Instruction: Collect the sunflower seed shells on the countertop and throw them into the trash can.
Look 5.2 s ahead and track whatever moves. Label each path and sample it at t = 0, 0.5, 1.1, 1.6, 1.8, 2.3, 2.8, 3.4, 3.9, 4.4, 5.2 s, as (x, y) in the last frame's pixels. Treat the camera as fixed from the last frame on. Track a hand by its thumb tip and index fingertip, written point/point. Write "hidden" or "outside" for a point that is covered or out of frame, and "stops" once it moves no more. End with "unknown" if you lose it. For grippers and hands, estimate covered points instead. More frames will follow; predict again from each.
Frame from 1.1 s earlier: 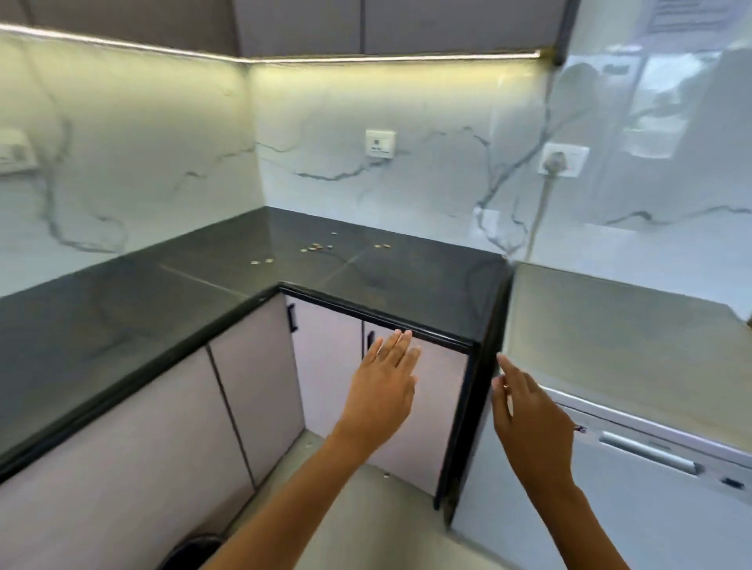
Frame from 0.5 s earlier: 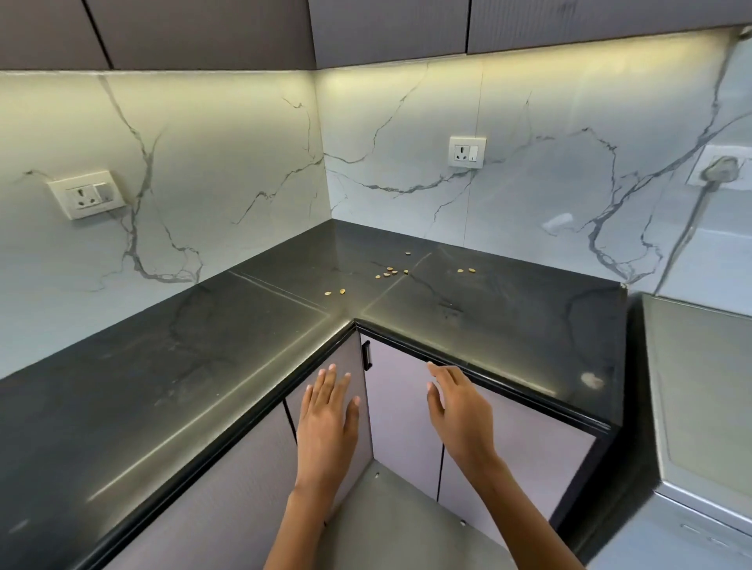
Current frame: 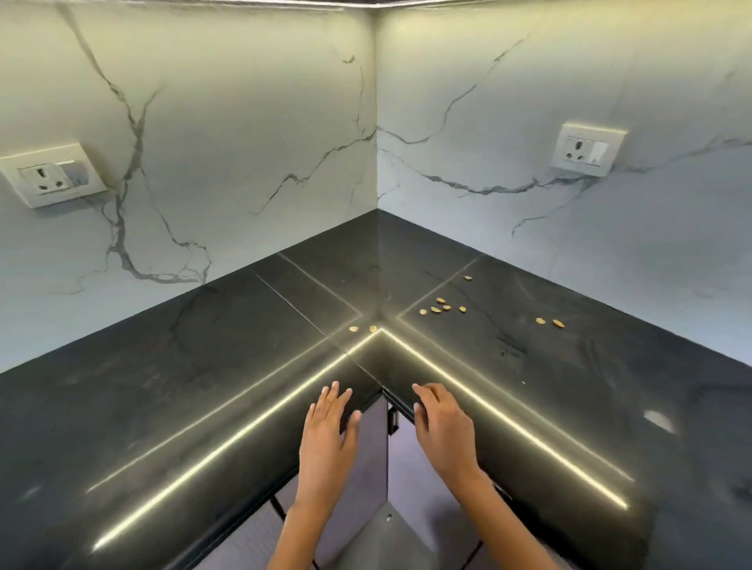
bunch of tan seed shells: (441, 308) (441, 308) (441, 308) (441, 308) (441, 308) (442, 304) (457, 308) (477, 313) (479, 315) (485, 315) (479, 332)
oval tan seed shell: (354, 329) hidden hidden (343, 325) (339, 330) (383, 318) (397, 312) (422, 312) (438, 325) (441, 327) (430, 338)
small round tan seed shell: (541, 321) (541, 321) (541, 321) (541, 321) (541, 321) (541, 321) (541, 321) (541, 321) (541, 321) (519, 331) hidden
left hand: (354, 411)/(347, 387) (317, 318)/(323, 309) (330, 312)/(342, 307) (337, 307)/(352, 303) (333, 311)/(350, 308) (379, 300)/(398, 298) (393, 293)/(411, 294) (420, 293)/(439, 296) (437, 304)/(457, 309) (441, 309)/(463, 309) (431, 316)/(450, 321)
right hand: (418, 413)/(416, 394) (357, 361)/(349, 335) (363, 331)/(362, 331) (382, 311)/(375, 299) (364, 342)/(371, 331) (406, 309)/(417, 311) (433, 320)/(466, 322) (459, 279)/(464, 271) (492, 314)/(490, 317) (519, 315)/(532, 309) (474, 352)/(473, 338)

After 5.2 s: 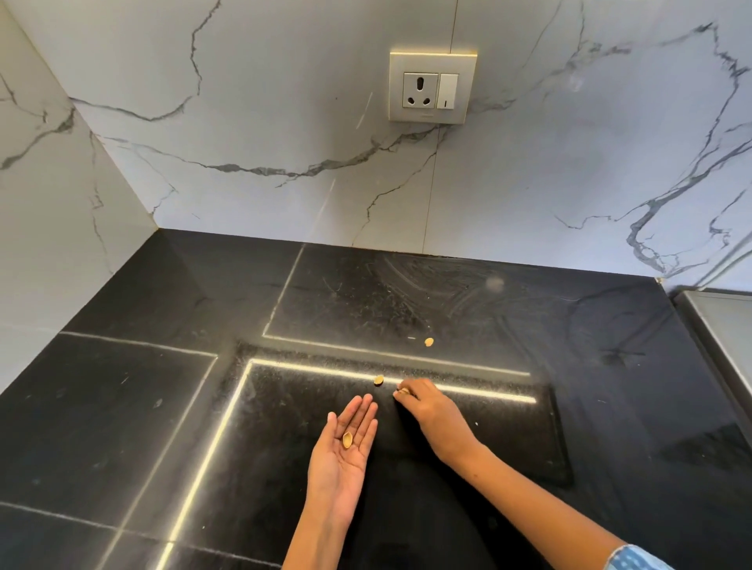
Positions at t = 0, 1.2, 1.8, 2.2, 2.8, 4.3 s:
bunch of tan seed shells: (403, 391) (361, 423) (372, 451) (412, 482) (467, 498) outside
oval tan seed shell: (429, 342) (429, 342) (443, 400) hidden hidden hidden
left hand: (335, 413)/(364, 402) (347, 398)/(371, 389) (360, 422)/(384, 414) (395, 446)/(422, 438) (442, 463)/(468, 452) outside
right hand: (405, 412)/(395, 394) (414, 396)/(407, 389) (437, 413)/(428, 394) (465, 465)/(454, 445) (491, 447)/(484, 445) outside

